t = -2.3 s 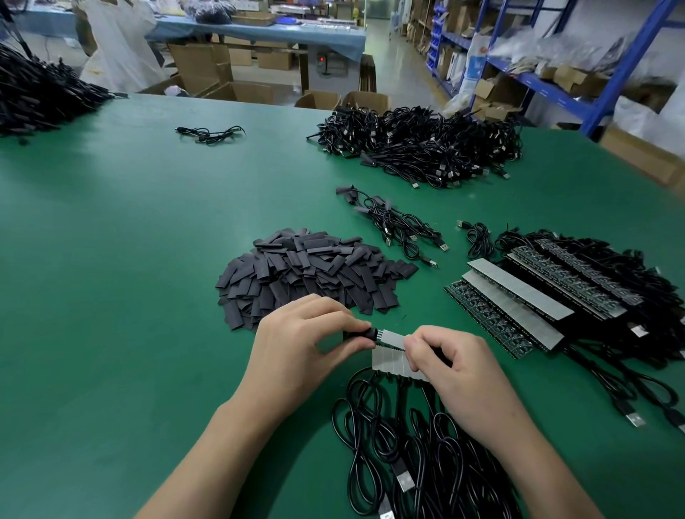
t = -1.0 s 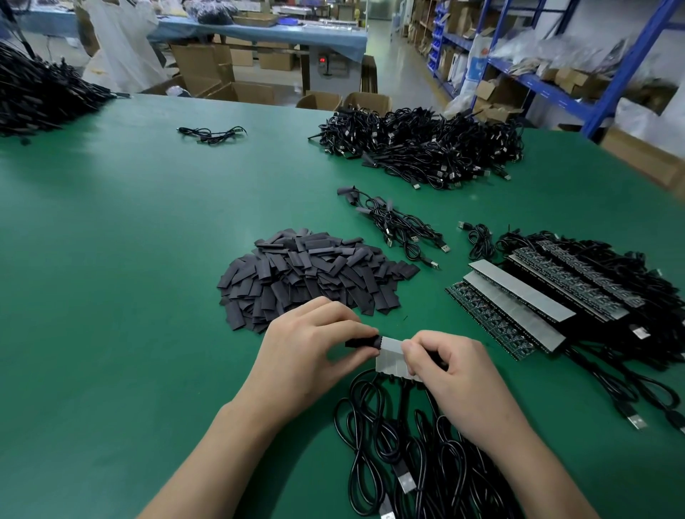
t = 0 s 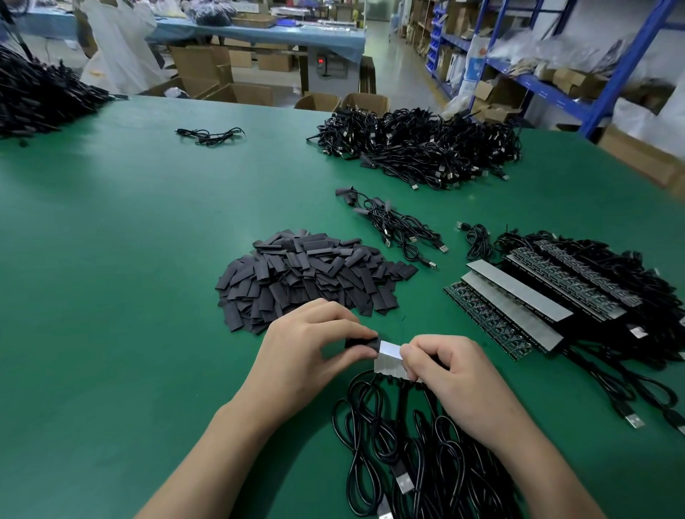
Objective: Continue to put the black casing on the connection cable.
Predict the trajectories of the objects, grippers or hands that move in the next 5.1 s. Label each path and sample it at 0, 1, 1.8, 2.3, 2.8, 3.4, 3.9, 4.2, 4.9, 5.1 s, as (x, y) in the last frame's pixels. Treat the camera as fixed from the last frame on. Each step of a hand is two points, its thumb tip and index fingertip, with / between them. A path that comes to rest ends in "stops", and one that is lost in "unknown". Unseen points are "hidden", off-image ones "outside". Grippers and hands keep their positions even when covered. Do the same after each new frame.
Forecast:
black casing sleeve: (364, 344) (374, 352) (373, 354) (363, 340) (368, 340) (369, 340) (369, 342) (383, 326) (381, 322) (387, 318)
black USB cable with small circuit board: (395, 351) (397, 355) (393, 357) (411, 347) (414, 348) (419, 349) (427, 352) (430, 350) (431, 356) (414, 344)
left hand: (377, 348)/(373, 335) (384, 352)/(379, 340) (379, 352)/(377, 341) (380, 342)/(382, 341) (382, 346)/(381, 335) (384, 343)/(380, 334) (385, 347)/(387, 333) (363, 322)/(363, 301) (365, 319)/(366, 304) (367, 318)/(371, 294)
right hand: (401, 348)/(421, 387) (396, 348)/(394, 377) (390, 355)/(388, 365) (399, 345)/(397, 347) (395, 348)/(394, 345) (396, 349)/(395, 347) (393, 354)/(393, 347) (400, 341)/(399, 347) (400, 336)/(388, 343) (413, 336)/(397, 354)

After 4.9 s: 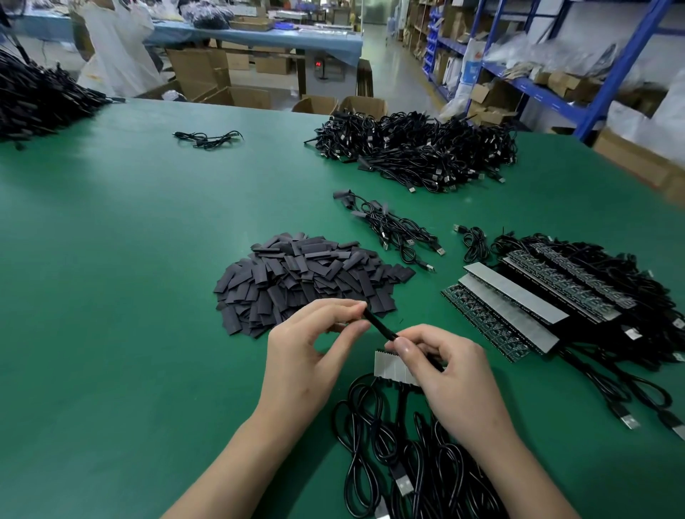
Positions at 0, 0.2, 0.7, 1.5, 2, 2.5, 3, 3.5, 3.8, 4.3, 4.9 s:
black casing sleeve: (379, 324) (385, 321) (383, 321) (385, 317) (375, 331) (342, 305) (360, 168) hidden hidden hidden hidden
black USB cable with small circuit board: (428, 358) (412, 347) (410, 347) (408, 345) (418, 360) (393, 351) (406, 201) hidden hidden hidden hidden
circuit board strip with attached black cables: (411, 442) (411, 442) (411, 442) (411, 442) (411, 442) (411, 442) (411, 442) (422, 451) (415, 449) (403, 446) (402, 451)
left hand: (363, 322)/(364, 307) (365, 321)/(369, 297) (363, 323)/(370, 304) (366, 324)/(370, 288) (363, 322)/(368, 312) (323, 300)/(327, 288) (390, 357)/(380, 327) (391, 373)/(378, 345) (379, 361)/(373, 350) (374, 332)/(361, 360) (371, 332)/(349, 364)
right hand: (397, 338)/(386, 346) (411, 338)/(395, 356) (407, 337)/(393, 359) (405, 337)/(396, 362) (389, 345)/(380, 360) (390, 361)/(406, 373) (399, 188)/(412, 187) (376, 328)/(382, 343) (375, 345)/(381, 345) (373, 343)/(374, 349) (374, 351)/(371, 353)

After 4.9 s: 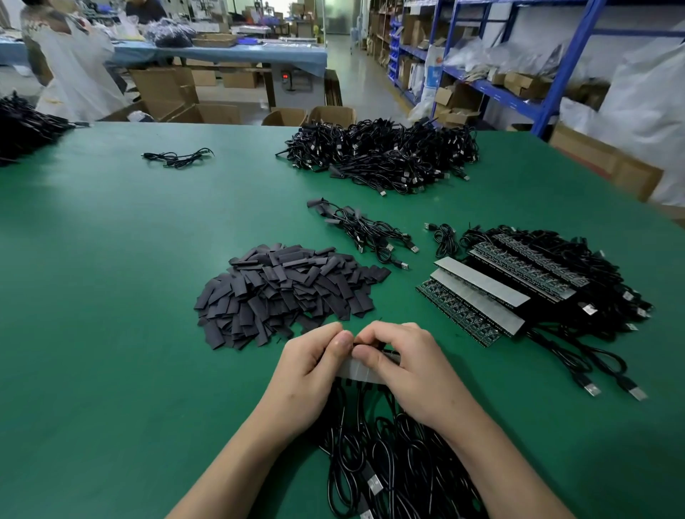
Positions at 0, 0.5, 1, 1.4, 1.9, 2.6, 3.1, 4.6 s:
circuit board strip with attached black cables: (383, 439) (387, 441) (385, 440) (385, 440) (404, 438) (405, 444) stops
black USB cable with small circuit board: hidden hidden hidden hidden (330, 422) (338, 430) (337, 434) (320, 400)
black USB cable with small circuit board: hidden hidden hidden hidden (340, 443) (364, 430) (364, 429) (343, 405)
left hand: (348, 331)/(330, 364) (353, 334)/(332, 366) (351, 332)/(327, 365) (354, 335)/(332, 366) (339, 322)/(317, 358) (349, 324)/(345, 358) (350, 319)/(343, 355) (309, 303)/(313, 336)
right hand: (353, 349)/(351, 352) (352, 353)/(355, 361) (356, 349)/(353, 352) (355, 348)/(361, 358) (370, 333)/(373, 356) (350, 341)/(368, 369) (355, 329)/(361, 361) (355, 343)/(364, 362)

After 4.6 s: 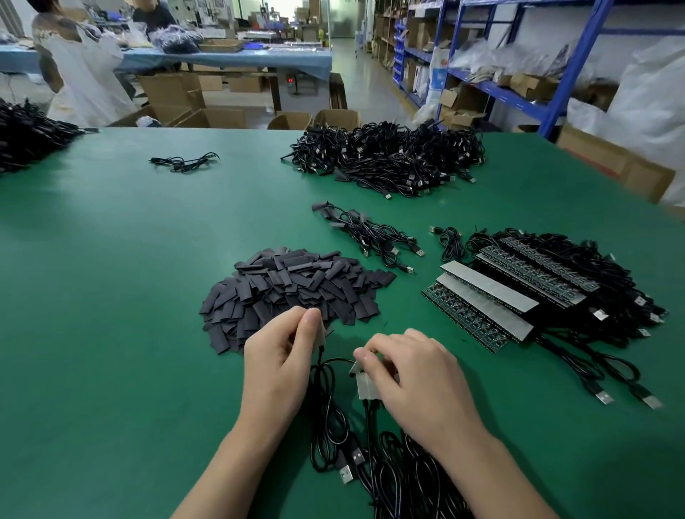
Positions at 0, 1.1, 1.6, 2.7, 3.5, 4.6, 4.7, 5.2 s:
black USB cable with small circuit board: (324, 407) (348, 399) (378, 405) (364, 413) (360, 418) (358, 414) (359, 412) (441, 346)
black USB cable with small circuit board: (348, 412) hidden hidden hidden hidden hidden hidden (370, 442)
black casing sleeve: hidden hidden hidden (300, 338) (341, 339) (318, 371) (318, 371) (324, 368)
left hand: (313, 308)/(318, 342) (294, 318)/(295, 328) (311, 334)/(309, 316) (303, 336)/(308, 326) (335, 337)/(333, 339) (316, 327)/(321, 321) (320, 345)/(316, 338) (333, 370)/(324, 364)
right hand: (360, 349)/(369, 368) (369, 338)/(353, 323) (409, 308)/(389, 315) (389, 322)/(378, 341) (365, 349)/(358, 344) (379, 336)/(359, 321) (383, 330)/(375, 322) (509, 284)/(500, 273)

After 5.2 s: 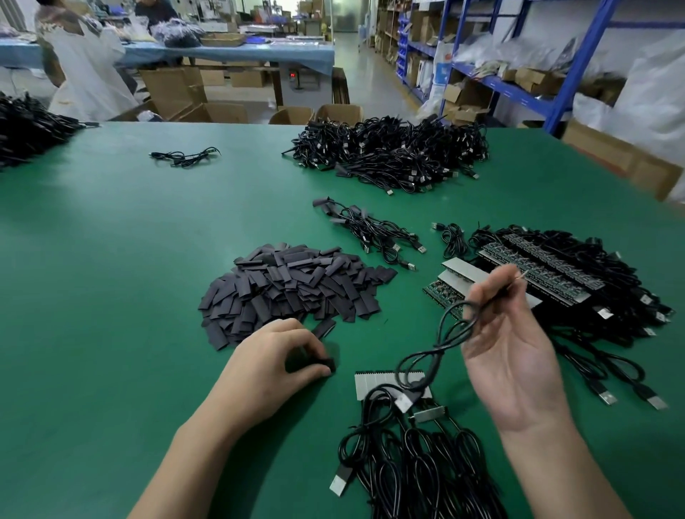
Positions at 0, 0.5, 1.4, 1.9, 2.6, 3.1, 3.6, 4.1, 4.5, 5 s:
black USB cable with small circuit board: (441, 345) (395, 360) (396, 353) (379, 356) (377, 363) (378, 366) (381, 369) (381, 371) (386, 370) (387, 373)
black casing sleeve: (323, 365) (353, 352) (352, 349) (343, 343) (350, 353) (352, 359) (352, 364) (353, 366) (351, 363) (350, 361)
left hand: (332, 367)/(323, 361) (358, 359)/(353, 349) (361, 356)/(360, 334) (352, 352)/(349, 334) (353, 355)/(356, 338) (357, 366)/(361, 345) (357, 372)/(365, 349) (362, 376)/(367, 351) (362, 370)/(367, 350) (359, 370)/(364, 349)
right hand: (512, 281)/(503, 271) (358, 345)/(359, 360) (367, 345)/(363, 358) (367, 346)/(371, 357) (365, 352)/(377, 354) (369, 356)/(379, 359) (370, 360)/(380, 361) (370, 361)/(379, 364) (368, 365)/(375, 355) (383, 365)/(389, 376)

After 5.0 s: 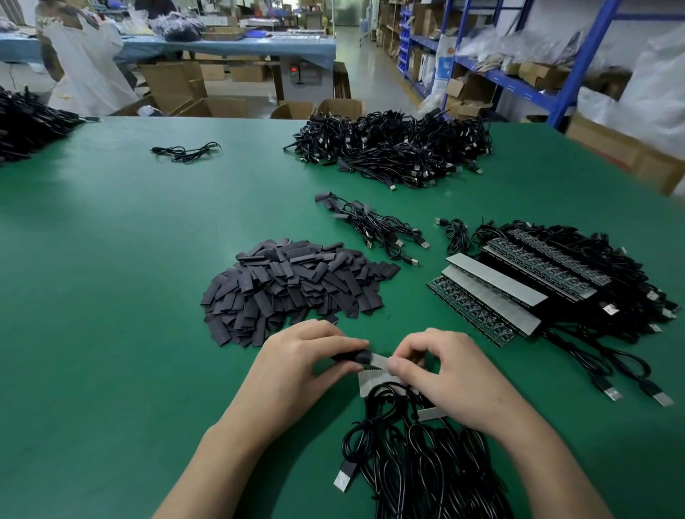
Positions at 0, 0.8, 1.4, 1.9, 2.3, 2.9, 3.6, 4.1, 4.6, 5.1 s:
black USB cable with small circuit board: (391, 369) (395, 374) (399, 375) (398, 375) (384, 347) (400, 287) (362, 221) stops
black USB cable with small circuit board: (371, 436) (371, 436) (371, 436) (371, 436) (371, 436) (371, 436) (357, 410) (348, 349) (435, 299) (412, 354)
black casing sleeve: (354, 356) (359, 360) (364, 330) (366, 329) (345, 320) (380, 271) (318, 197) stops
left hand: (363, 366)/(368, 344) (367, 363)/(370, 344) (348, 338)/(347, 314) (349, 330)/(353, 311) (328, 314)/(332, 302) (358, 341)/(357, 335) (374, 384)/(370, 379) (352, 336)/(349, 333) (322, 335)/(336, 323) (330, 335)/(322, 334)
right hand: (388, 361)/(393, 372) (377, 365)/(374, 361) (387, 343)/(380, 352) (383, 340)/(381, 356) (377, 353)/(375, 341) (405, 297)/(406, 288) (427, 309)/(414, 309) (385, 312)/(369, 308) (411, 291)/(412, 316) (370, 341)/(383, 361)

